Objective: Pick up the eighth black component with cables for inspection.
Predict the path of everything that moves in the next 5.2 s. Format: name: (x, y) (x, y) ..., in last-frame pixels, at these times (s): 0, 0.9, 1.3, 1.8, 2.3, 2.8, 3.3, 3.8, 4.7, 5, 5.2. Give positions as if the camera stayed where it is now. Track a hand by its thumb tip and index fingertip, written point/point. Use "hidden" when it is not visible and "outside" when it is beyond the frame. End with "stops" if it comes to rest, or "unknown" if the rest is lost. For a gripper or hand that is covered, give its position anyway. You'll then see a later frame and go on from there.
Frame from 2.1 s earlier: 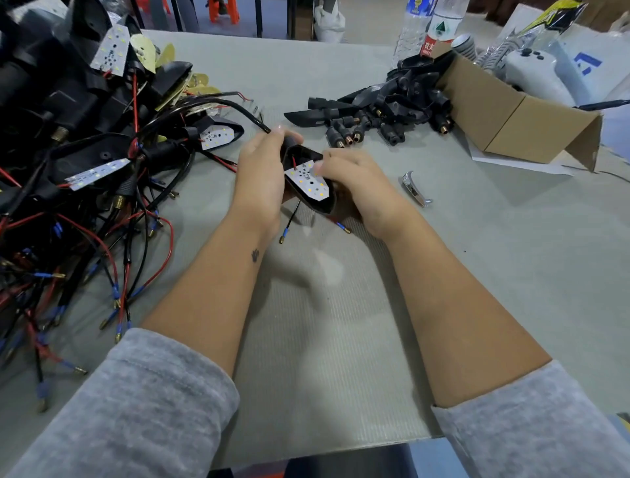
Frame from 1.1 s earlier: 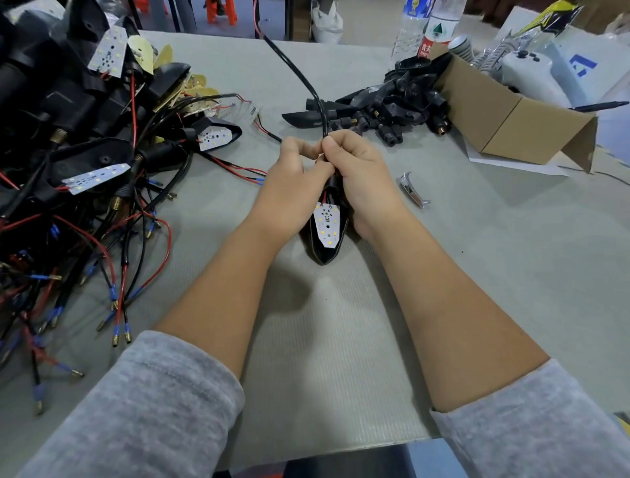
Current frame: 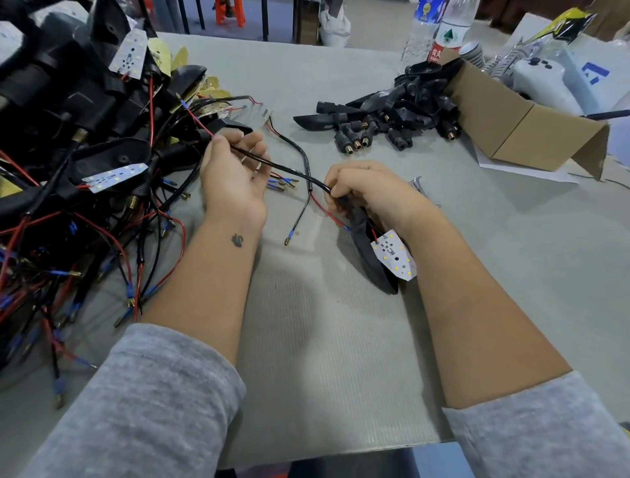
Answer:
black lamp housing with LED board and cable: (377, 251) (367, 299) (303, 344) (304, 350) (308, 355) (306, 346) (303, 346) stops
black rubber stem with threaded brass tip: hidden hidden hidden hidden hidden (356, 141) (365, 148) (369, 144) (374, 148) (370, 146) (362, 150)
black rubber stem with threaded brass tip: (344, 143) (344, 143) (344, 143) (344, 143) (336, 138) (342, 157) stops
left hand: (223, 142)/(241, 137) (288, 161)/(306, 170) (311, 155)/(323, 170) (284, 142)/(295, 149) (288, 144)/(300, 151) (296, 144)/(301, 156) (308, 148)/(310, 152) (319, 152)/(322, 155) (324, 159)/(327, 158) (323, 156)/(324, 157) (321, 154)/(322, 157)
right hand: (335, 195)/(334, 197) (325, 169)/(320, 161) (337, 154)/(330, 159) (350, 148)/(342, 145) (327, 154)/(330, 138) (354, 147)/(357, 139) (339, 151)/(350, 146) (376, 130)/(370, 141) (381, 127)/(376, 141) (378, 121)/(372, 142) (365, 127)/(368, 141)

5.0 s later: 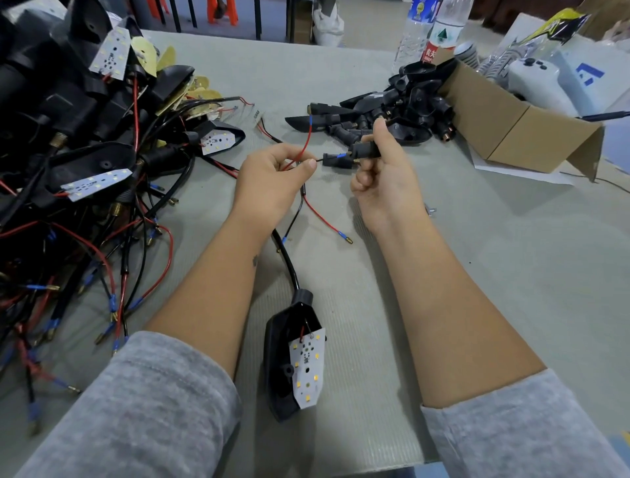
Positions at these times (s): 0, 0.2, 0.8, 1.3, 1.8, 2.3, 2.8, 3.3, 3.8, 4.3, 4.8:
black lamp housing with LED board and cable: (295, 358) (296, 358) (292, 372) (289, 372) (287, 377) (285, 367) (287, 362) (285, 370) (285, 390) (285, 390) (284, 376)
black rubber stem with threaded brass tip: (364, 150) (357, 154) (330, 154) (328, 158) (340, 161) (342, 157) (343, 155) (339, 156) (332, 154) stops
left hand: (316, 160)/(318, 161) (314, 158)/(316, 161) (290, 172)/(298, 157) (301, 164)/(308, 151) (248, 132)/(264, 122) (299, 159)/(312, 155) (313, 157)/(315, 165) (312, 155)/(314, 163) (307, 145)/(312, 164) (305, 144)/(312, 168) (297, 151)/(302, 154)
right hand: (373, 124)/(367, 145) (359, 130)/(362, 145) (321, 151)/(325, 148) (348, 141)/(329, 142) (350, 147)/(341, 144) (356, 147)/(347, 142) (357, 145)/(349, 139) (357, 142)/(343, 140) (350, 141)/(336, 139) (348, 141)/(327, 140) (350, 140)/(333, 136)

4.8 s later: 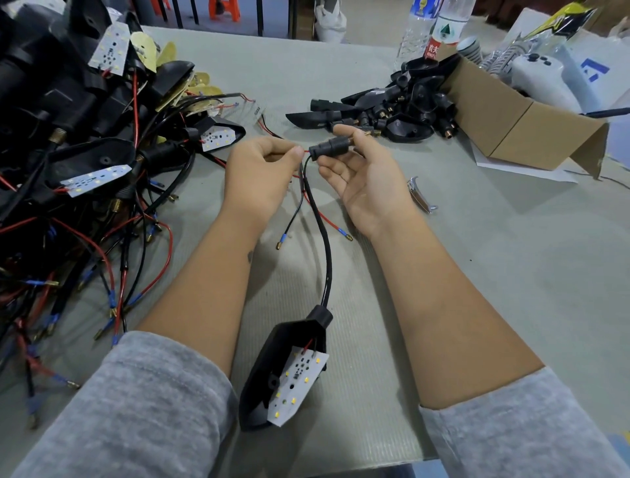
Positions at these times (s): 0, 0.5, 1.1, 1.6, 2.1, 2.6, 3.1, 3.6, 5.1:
black lamp housing with LED board and cable: (283, 373) (283, 359) (283, 361) (284, 355) (283, 359) (278, 375) (278, 365) (278, 358) (272, 328)
left hand: (298, 147)/(303, 150) (292, 148)/(297, 149) (304, 154)/(309, 153) (314, 159)/(309, 155) (301, 153)/(304, 153) (308, 159)/(315, 158) (315, 149)/(308, 157) (318, 158)/(322, 163) (321, 163)/(327, 177)
right hand: (351, 136)/(334, 132) (338, 142)/(337, 131) (328, 148)/(331, 134) (338, 141)/(341, 135) (335, 141)/(338, 137) (331, 136)/(342, 143) (337, 135)/(344, 140) (340, 135)/(343, 137) (334, 135)/(339, 149)

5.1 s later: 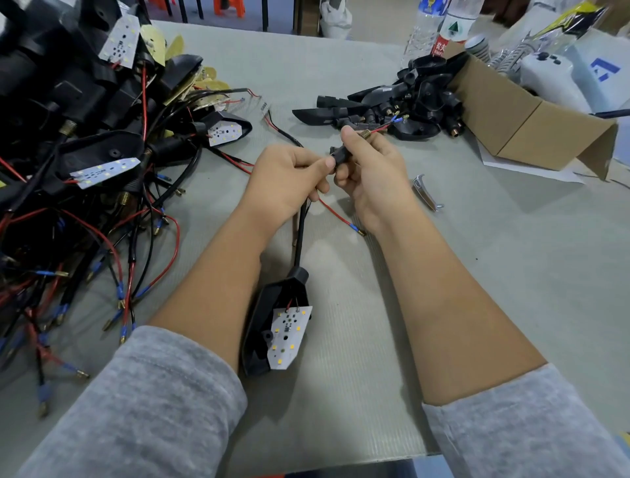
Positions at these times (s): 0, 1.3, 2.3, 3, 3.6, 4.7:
black lamp housing with LED board and cable: (277, 323) (290, 264) (296, 196) (298, 158) (294, 163) (266, 126)
black rubber stem with threaded brass tip: (344, 153) (341, 156) (366, 142) (378, 142) (356, 152) (336, 136)
left hand: (328, 159)/(334, 174) (335, 170)/(344, 189) (331, 156)/(326, 146) (303, 143)/(310, 143) (301, 152)/(310, 160) (256, 104)/(271, 122)
right hand: (341, 131)/(346, 146) (335, 136)/(333, 140) (377, 124)/(377, 131) (385, 129)/(387, 139) (387, 134)/(375, 134) (380, 130)/(370, 136)

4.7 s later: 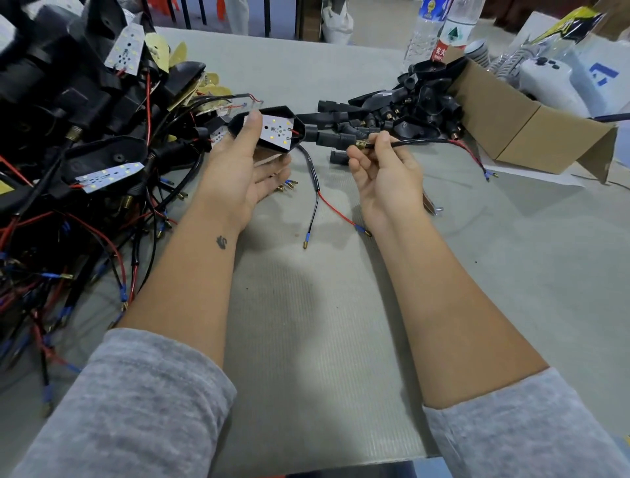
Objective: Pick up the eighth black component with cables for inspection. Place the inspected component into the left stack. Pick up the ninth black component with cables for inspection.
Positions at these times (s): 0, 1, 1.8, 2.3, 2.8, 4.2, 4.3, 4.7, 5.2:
black lamp housing with LED board and cable: (268, 131) (248, 122) (193, 61) outside hidden hidden hidden hidden hidden
black rubber stem with threaded brass tip: (337, 141) (319, 139) (229, 121) hidden hidden hidden hidden hidden hidden
red and black cable with white LED board: (311, 168) (311, 168) (311, 168) (311, 168) (284, 141) (410, 116) (404, 131) (408, 138) (400, 114)
left hand: (258, 110)/(272, 128) (270, 115)/(296, 130) (219, 100)/(232, 110) outside (198, 31)/(235, 33) (325, 163)/(341, 163) (323, 163)/(339, 167) (304, 156)/(322, 166) (305, 156)/(317, 167)
right hand: (380, 135)/(369, 141) (364, 132)/(360, 141) (231, 150)/(226, 150) outside (272, 171)/(267, 174) (372, 127)/(379, 129) (379, 132)/(384, 139) (390, 136)/(395, 144) (389, 162)/(407, 109)

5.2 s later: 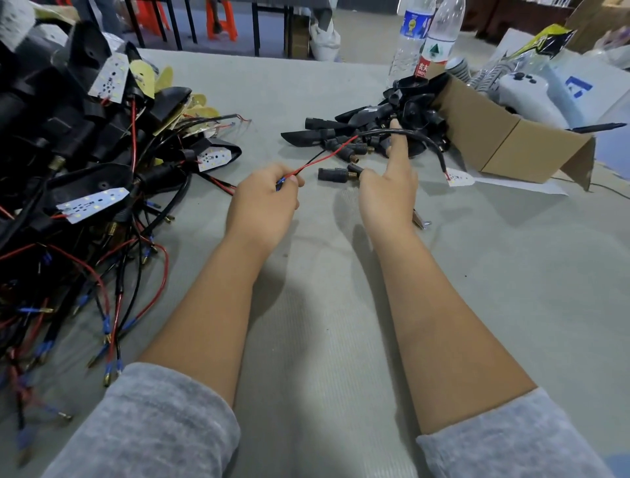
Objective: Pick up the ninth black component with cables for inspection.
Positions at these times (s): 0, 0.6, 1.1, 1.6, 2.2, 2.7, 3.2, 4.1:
red and black cable with white LED board: (384, 131) (308, 82) (301, 91) (319, 109) (406, 134) (394, 148) (399, 165) (404, 165)
empty black lamp housing: (303, 138) (303, 138) (303, 138) (303, 138) (290, 157) (281, 169) (306, 199) (308, 183)
empty black lamp housing: (351, 114) (339, 115) (278, 147) stops
black rubber stem with threaded brass tip: (334, 174) (334, 174) (334, 174) (332, 186) (332, 187) (332, 187) hidden hidden
black rubber stem with threaded brass tip: (356, 169) (356, 169) (356, 169) (324, 175) (324, 175) (324, 175) hidden hidden
black rubber stem with threaded brass tip: (342, 150) (342, 150) (342, 150) (313, 162) (315, 163) (315, 163) (315, 163) hidden
black rubber stem with threaded brass tip: (319, 123) (319, 123) (319, 123) (314, 152) stops
left hand: (291, 174)/(304, 185) (242, 150)/(264, 160) (246, 154)/(267, 160) (259, 138)/(281, 150) (287, 160)/(294, 175) (295, 176)/(296, 188) (297, 167)/(295, 184) (316, 196)/(300, 163)
right hand: (375, 178)/(391, 125) (332, 126)/(329, 103) (351, 117)/(337, 122) (341, 161)/(334, 150) (416, 125)/(399, 121) (379, 143)/(368, 142) (342, 161)/(327, 169) (346, 165)/(341, 165)

